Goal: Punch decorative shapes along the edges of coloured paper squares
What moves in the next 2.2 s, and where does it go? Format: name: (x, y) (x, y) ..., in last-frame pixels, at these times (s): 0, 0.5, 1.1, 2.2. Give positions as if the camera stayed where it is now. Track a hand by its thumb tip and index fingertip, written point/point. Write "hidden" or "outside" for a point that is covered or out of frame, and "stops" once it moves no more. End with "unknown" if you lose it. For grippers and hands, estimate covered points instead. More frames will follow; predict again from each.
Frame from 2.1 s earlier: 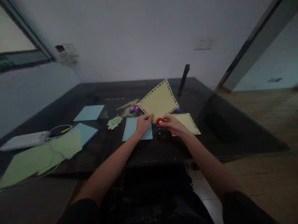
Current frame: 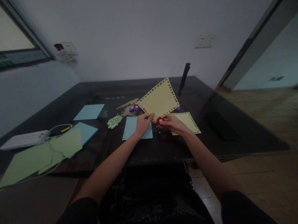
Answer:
left hand: (154, 114)/(154, 119) (154, 114)/(152, 120) (155, 116)/(155, 116) (155, 116)/(154, 112)

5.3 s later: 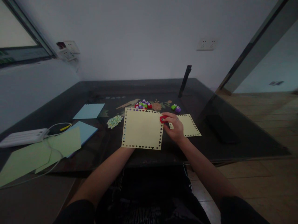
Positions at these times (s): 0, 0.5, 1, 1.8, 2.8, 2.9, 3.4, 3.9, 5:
red craft punch: (163, 119) (164, 118) (173, 112) (176, 110) stops
right hand: (164, 124)/(162, 122) (165, 123)/(163, 121) (172, 117)/(173, 114) (176, 114)/(175, 111) (177, 114)/(174, 111) (177, 114)/(174, 111) (177, 115)/(174, 114) stops

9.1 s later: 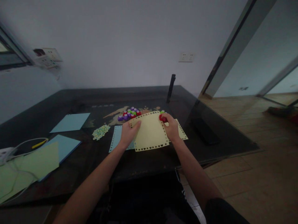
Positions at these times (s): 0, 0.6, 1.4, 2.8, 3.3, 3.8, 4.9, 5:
yellow paper square with punched border: (149, 131) (149, 131) (149, 131) (149, 130) (146, 130) (149, 129) (144, 128) (142, 126)
red craft punch: (162, 118) (162, 117) (162, 118) (163, 117) (161, 117) (163, 116) (167, 113) (169, 112)
left hand: (140, 122)/(140, 125) (140, 122)/(141, 124) (140, 122)/(140, 124) (140, 121)/(140, 123) (138, 120)/(138, 122) (140, 121)/(140, 121) (136, 118)/(135, 118) (135, 118)/(135, 118)
right hand: (163, 122)/(160, 119) (162, 122)/(159, 119) (162, 122)/(160, 119) (164, 122)/(162, 117) (162, 121)/(160, 116) (163, 121)/(162, 114) (164, 116)/(167, 110) (165, 115)/(167, 110)

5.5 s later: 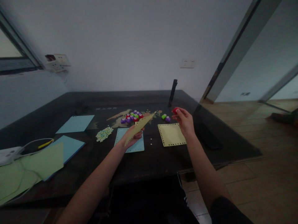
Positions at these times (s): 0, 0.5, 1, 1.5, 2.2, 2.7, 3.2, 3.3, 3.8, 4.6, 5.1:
yellow paper square with punched border: (139, 126) (139, 127) (139, 128) (139, 129) (145, 129) (144, 118) (143, 115) (144, 115) (144, 117) (145, 123) (145, 122)
red craft punch: (176, 111) (173, 117) stops
left hand: (141, 127)/(143, 125) (140, 130)/(141, 129) (141, 130)/(141, 128) (141, 128)/(143, 128) (130, 116)/(138, 117) (138, 121)/(137, 118) (135, 120)/(135, 118) (135, 120)/(135, 118) (136, 121)/(136, 119) (148, 129)/(148, 131) (149, 130)/(149, 132)
right hand: (176, 110)/(175, 109) (171, 116)/(172, 119) (165, 113)/(164, 113) (158, 118)/(159, 116) (159, 120)/(161, 121) (155, 125)/(157, 127) (156, 125)/(158, 127) (156, 126)/(158, 128) (157, 125)/(158, 127) (150, 131)/(151, 130) (150, 132)/(150, 131)

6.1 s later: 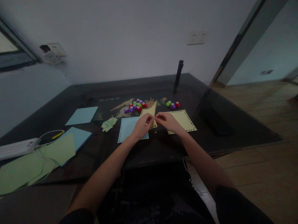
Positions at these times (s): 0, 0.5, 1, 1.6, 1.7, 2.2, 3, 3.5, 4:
yellow paper square with punched border: (149, 111) (149, 111) (150, 110) (153, 112) (154, 112) (162, 109) (155, 107) (148, 103) (149, 102)
left hand: (153, 120)/(153, 121) (153, 120)/(153, 122) (152, 120)/(153, 121) (151, 117)/(150, 118) (151, 118)/(151, 118) (156, 128)/(157, 129) (137, 107)/(144, 109) (141, 110)/(140, 105) (142, 110)/(140, 105)
right hand: (155, 119)/(155, 121) (155, 120)/(155, 122) (156, 120)/(156, 120) (158, 114)/(158, 117) (158, 114)/(159, 116) (165, 107)/(165, 109) (170, 105)/(170, 108) (164, 108)/(164, 110) (163, 109)/(164, 111)

